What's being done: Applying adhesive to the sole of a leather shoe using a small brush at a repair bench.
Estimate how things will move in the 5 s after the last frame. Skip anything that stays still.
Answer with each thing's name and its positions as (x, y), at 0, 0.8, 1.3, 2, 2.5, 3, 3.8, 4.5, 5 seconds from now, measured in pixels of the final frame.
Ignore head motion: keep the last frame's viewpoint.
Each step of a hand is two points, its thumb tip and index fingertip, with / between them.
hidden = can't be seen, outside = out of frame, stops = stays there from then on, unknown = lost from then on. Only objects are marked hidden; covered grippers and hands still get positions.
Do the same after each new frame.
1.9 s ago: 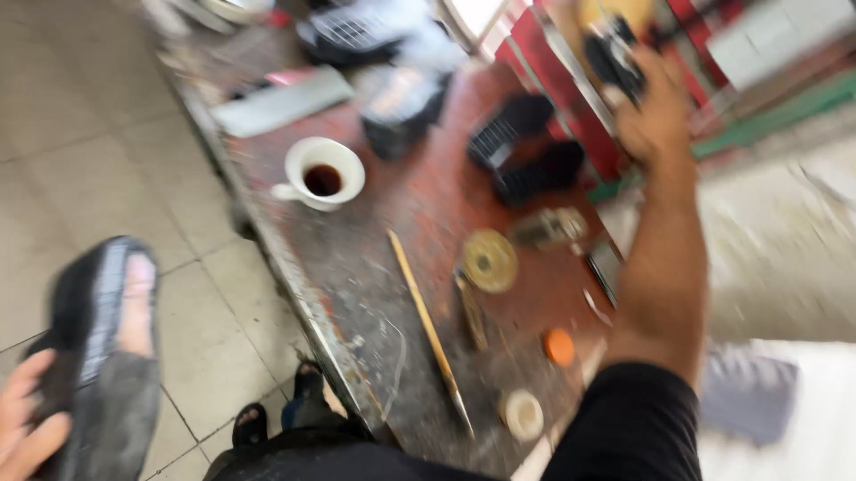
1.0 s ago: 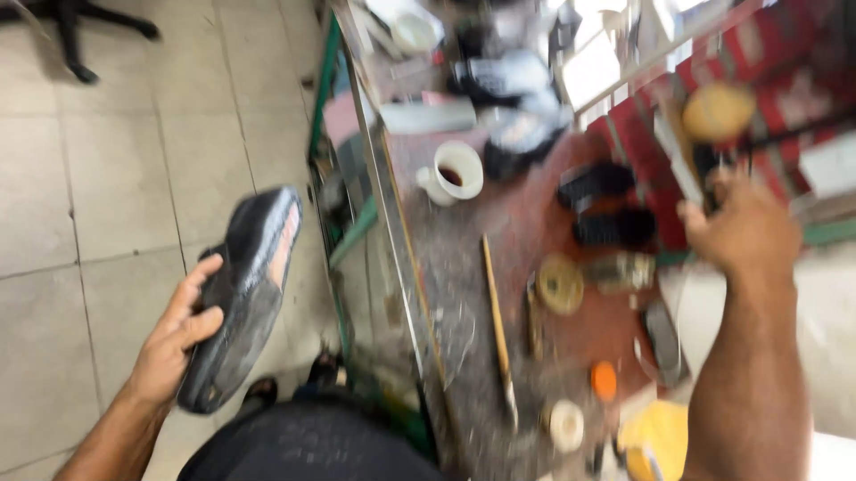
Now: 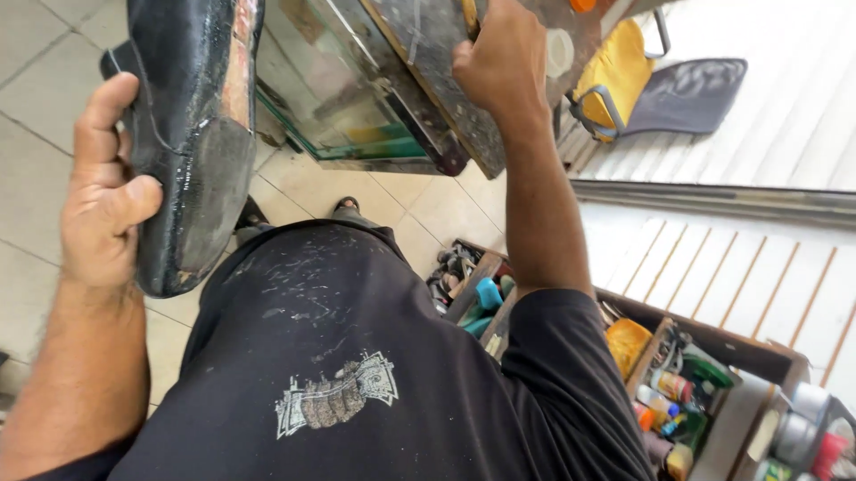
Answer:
black leather shoe: (191, 120) (479, 110) (491, 101) (486, 86) (486, 93) (484, 103) (498, 86) (503, 86) (491, 89)
long wooden-handled brush: (471, 13) (695, 30) (674, 53) (642, 117) (674, 103) (670, 93) (667, 158) (687, 166) (691, 114)
left hand: (157, 186)/(128, 83) (476, 110)/(462, 38) (482, 103)/(472, 41) (487, 76)/(480, 27) (486, 84)/(482, 34) (494, 97)/(484, 45) (506, 56)/(499, 91) (514, 56)/(483, 79) (500, 70)/(493, 52)
right hand: (472, 48)/(477, 38) (592, 48)/(596, 42) (603, 54)/(618, 45) (579, 123)/(591, 115) (585, 91)/(602, 86) (581, 82)/(592, 79) (568, 151)/(583, 144) (563, 166)/(589, 159) (580, 103)/(607, 97)

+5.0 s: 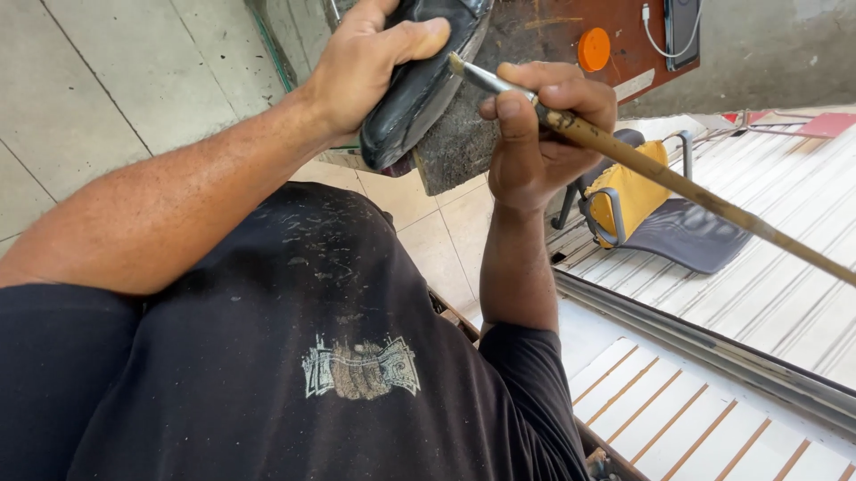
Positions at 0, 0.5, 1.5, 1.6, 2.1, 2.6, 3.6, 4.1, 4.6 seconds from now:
black leather shoe: (431, 56) (417, 58) (394, 57) (393, 58) (397, 62) (402, 54) (393, 60) (410, 52) (403, 48)
long wooden-handled brush: (655, 171) (665, 117) (630, 91) (633, 87) (599, 159) (603, 121) (619, 84) (569, 232) (618, 185)
left hand: (442, 29)/(447, 16) (410, 50)/outside (361, 78)/(388, 10) (359, 80)/(387, 12) (377, 74)/(399, 13) (379, 50)/outside (371, 73)/(396, 13) (405, 41)/(426, 18) (396, 9)/(420, 16)
right hand: (516, 93)/(551, 98) (522, 48)/(552, 52) (524, 24)/(542, 24) (513, 35)/(528, 34) (467, 105)/(480, 113) (482, 79)/(498, 89) (492, 56)/(506, 55) (406, 151)/(430, 162) (476, 77)/(485, 99)

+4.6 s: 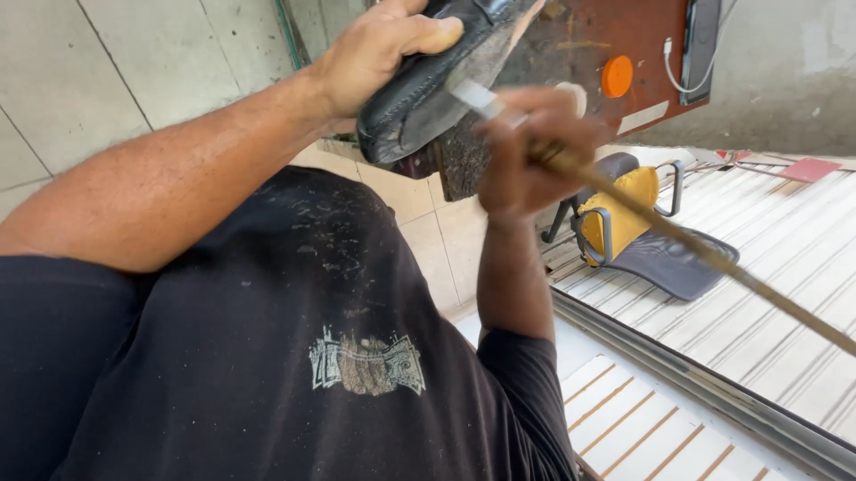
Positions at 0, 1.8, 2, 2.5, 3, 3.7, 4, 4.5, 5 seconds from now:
black leather shoe: (452, 60) (305, 133) (326, 151) (284, 136) (174, 117) (261, 132) (291, 132) (297, 133) (299, 146)
long wooden-handled brush: (653, 218) (704, 155) (689, 196) (478, 175) (358, 168) (463, 222) (507, 250) (519, 191) (536, 176)
left hand: (454, 23)/(471, 32) (324, 182)/(301, 82) (348, 193)/(323, 103) (291, 162)/(276, 96) (186, 155)/(148, 67) (272, 197)/(253, 86) (294, 203)/(289, 93) (303, 161)/(291, 89) (305, 158)/(294, 98)
right hand: (525, 98)/(535, 122) (619, 114)/(627, 115) (658, 138)/(646, 140) (351, 164)/(370, 152) (229, 134)/(246, 133) (300, 189)/(321, 180) (334, 210)/(356, 205) (373, 185)/(403, 172) (393, 141)/(416, 140)

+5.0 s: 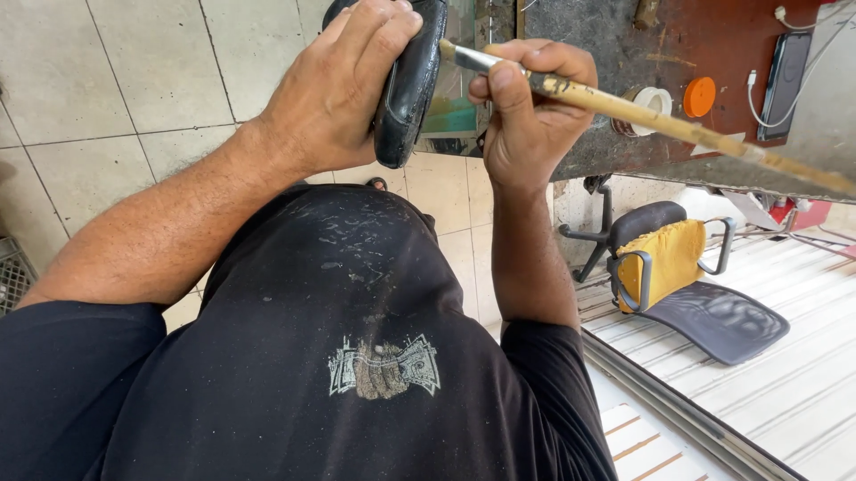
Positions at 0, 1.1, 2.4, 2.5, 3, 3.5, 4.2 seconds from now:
black leather shoe: (408, 73) (413, 102) (399, 108) (402, 105) (417, 76) (413, 74) (398, 106)
long wooden-handled brush: (645, 118) (626, 169) (641, 226) (635, 194) (631, 150) (630, 153) (650, 101)
left hand: (408, 90)/(419, 20) (393, 157)/(413, 67) (379, 169)/(413, 85) (381, 164)/(410, 82) (398, 118)/(419, 33) (420, 83)/(416, 12) (403, 116)/(390, 70)
right hand: (504, 71)/(528, 71) (471, 143)/(494, 135) (460, 150)/(482, 159) (461, 149)/(487, 153) (487, 126)/(522, 115) (490, 122)/(521, 115) (501, 41)/(527, 47)

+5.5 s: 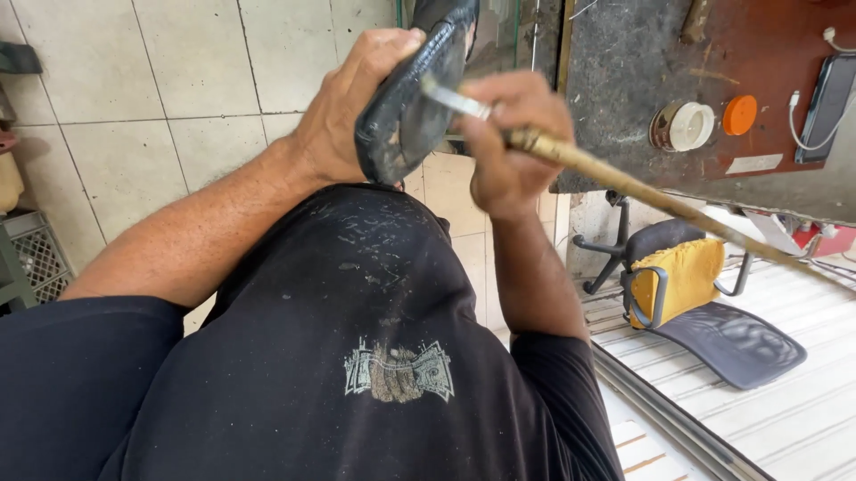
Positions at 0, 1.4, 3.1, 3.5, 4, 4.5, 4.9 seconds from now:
black leather shoe: (417, 87) (419, 100) (435, 98) (485, 95) (519, 95) (492, 105) (471, 102)
long wooden-handled brush: (635, 190) (617, 145) outside (805, 193) (825, 203) (796, 136) (804, 146)
left hand: (432, 118)/(416, 41) (416, 136)/(431, 70) (449, 21)/(475, 12) (506, 43)/(528, 29) (565, 53)/(593, 17) (535, 77)/(564, 20) (516, 81)/(544, 14)
right hand: (485, 101)/(495, 115) (478, 131)/(502, 121) (711, 137)/(723, 135) (737, 143)/(744, 139) (773, 160)/(784, 148) (691, 67)/(704, 70) (676, 66)/(697, 67)

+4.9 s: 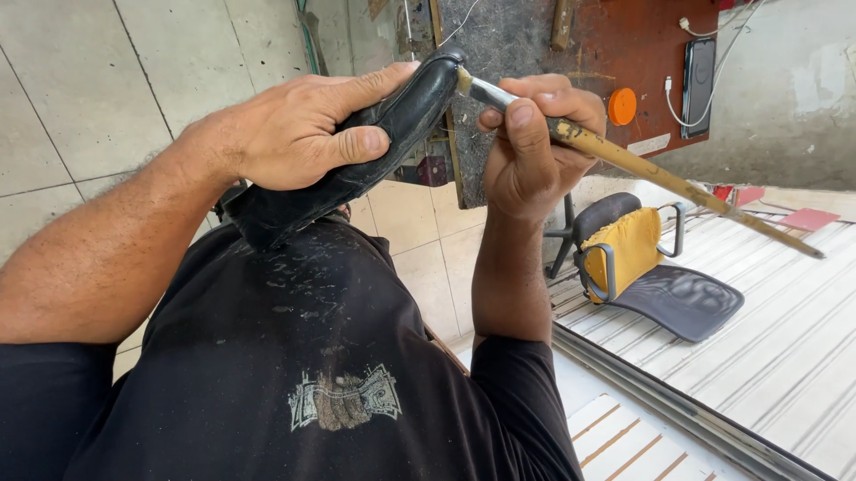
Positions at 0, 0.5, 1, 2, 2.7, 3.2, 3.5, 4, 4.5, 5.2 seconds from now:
black leather shoe: (350, 158) (339, 169) (346, 170) (335, 157) (336, 169) (330, 177) (318, 184) (307, 195) (306, 202) (319, 190)
long wooden-handled brush: (639, 167) (627, 186) (625, 205) (607, 215) (619, 198) (616, 167) (620, 144) (571, 190) (569, 171) (553, 197)
left hand: (383, 137)/(407, 64) (374, 138)/(410, 72) (355, 136)/(415, 79) (322, 120)/(376, 104) (322, 133)/(380, 96) (340, 151)/(384, 87) (349, 156)/(385, 90) (349, 135)/(402, 103) (356, 135)/(398, 112) (335, 133)/(391, 97)
right hand: (523, 106)/(540, 106) (488, 139)/(509, 138) (465, 155)/(485, 157) (453, 133)/(463, 159) (480, 118)/(500, 126) (493, 109)/(517, 126) (495, 111)/(523, 123) (444, 151)/(464, 160) (438, 138)/(464, 166) (424, 163)/(440, 186)

